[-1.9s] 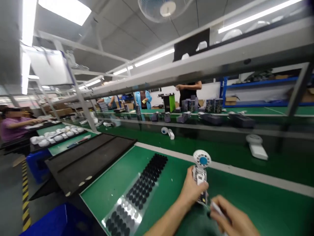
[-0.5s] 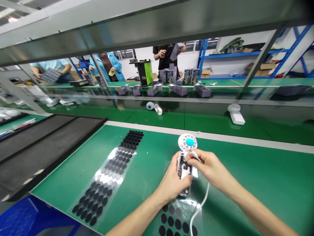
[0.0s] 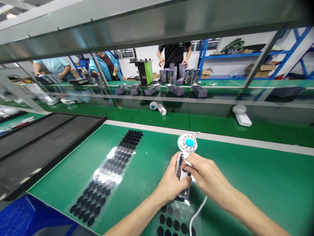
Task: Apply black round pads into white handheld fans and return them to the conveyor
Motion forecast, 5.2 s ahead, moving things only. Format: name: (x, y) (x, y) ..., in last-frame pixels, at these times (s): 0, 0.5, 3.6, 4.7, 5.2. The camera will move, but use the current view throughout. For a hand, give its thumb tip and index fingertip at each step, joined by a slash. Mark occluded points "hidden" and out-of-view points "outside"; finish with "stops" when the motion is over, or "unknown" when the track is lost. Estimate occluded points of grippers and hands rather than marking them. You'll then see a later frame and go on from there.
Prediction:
white handheld fan: (185, 164) (184, 163) (218, 106) stops
white handheld fan: (158, 108) (158, 108) (178, 169) hidden (179, 154)
white charging cable: (202, 205) (200, 209) (213, 199) hidden (201, 200)
left hand: (188, 179)/(185, 153) (189, 174)/(185, 153) (179, 171)/(180, 173) unknown
right hand: (187, 164)/(184, 173) (190, 167)/(181, 171) (195, 144)/(188, 145) unknown

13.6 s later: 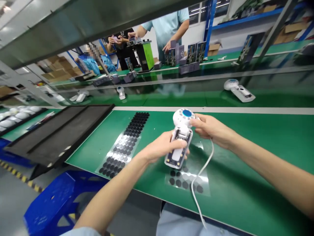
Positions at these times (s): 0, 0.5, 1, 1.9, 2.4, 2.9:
white handheld fan: (180, 138) (176, 129) (175, 130) (182, 135) (181, 134) (177, 134)
white charging cable: (204, 167) (200, 151) (197, 137) (200, 161) (197, 163) (205, 161)
left hand: (186, 141)/(185, 139) (183, 139)/(181, 127) (183, 136)/(179, 129) (190, 144)/(187, 131) (186, 132)/(186, 129) (176, 128)/(181, 132)
right hand: (190, 122)/(190, 126) (184, 169)/(178, 170) (189, 135)/(191, 141) (187, 131)/(185, 138) (190, 135)/(178, 134) (188, 130)/(191, 139)

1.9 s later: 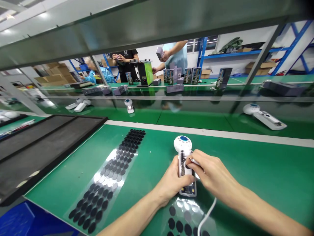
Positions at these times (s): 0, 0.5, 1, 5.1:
white handheld fan: (185, 165) (185, 164) (178, 163) (197, 116)
white handheld fan: (129, 106) (129, 106) (129, 106) (168, 117)
white charging cable: (211, 208) (208, 211) (217, 208) (231, 235)
left hand: (195, 179)/(190, 159) (191, 163)/(189, 157) (178, 156)/(183, 160) (168, 121)/(165, 123)
right hand: (192, 161)/(190, 170) (196, 167)/(181, 164) (193, 161)/(196, 172) (204, 183)/(202, 191)

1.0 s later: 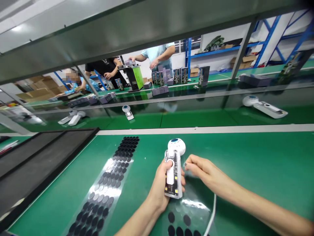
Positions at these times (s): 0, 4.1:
white handheld fan: (174, 167) (188, 116)
white handheld fan: (128, 112) (157, 121)
white charging cable: (214, 210) (231, 235)
left hand: (173, 160)/(179, 163) (160, 125)/(158, 128)
right hand: (187, 163)/(191, 174) (201, 184)/(200, 192)

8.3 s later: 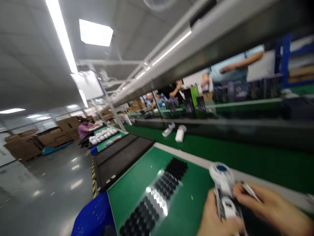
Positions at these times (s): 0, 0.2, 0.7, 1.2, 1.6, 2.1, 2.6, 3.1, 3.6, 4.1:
white handheld fan: (226, 195) (225, 198) (237, 202) (240, 204) (242, 206) (244, 207) (245, 207) (245, 205) (245, 204) (233, 200)
white charging cable: (251, 192) outside outside outside outside outside outside outside outside outside
black round pad: hidden hidden hidden (244, 213) (242, 208) (240, 207) (240, 207) (241, 209) (239, 208) hidden
left hand: (247, 223)/(229, 195) (246, 211)/(229, 191) (256, 228)/(237, 193) (256, 231)/(238, 193) (257, 231)/(240, 194) (256, 229)/(240, 195) (258, 230)/(239, 194) (257, 230)/(238, 192) (252, 223)/(239, 192) (237, 201)/(237, 199)
right hand: (231, 193)/(239, 203) (235, 191)/(238, 198) (247, 201)/(256, 216) (250, 209)/(256, 224) (249, 205)/(251, 217) (247, 205)/(244, 210) (248, 208)/(244, 211) (250, 210)/(248, 215) (248, 209)/(248, 217) (263, 220)/(259, 209)

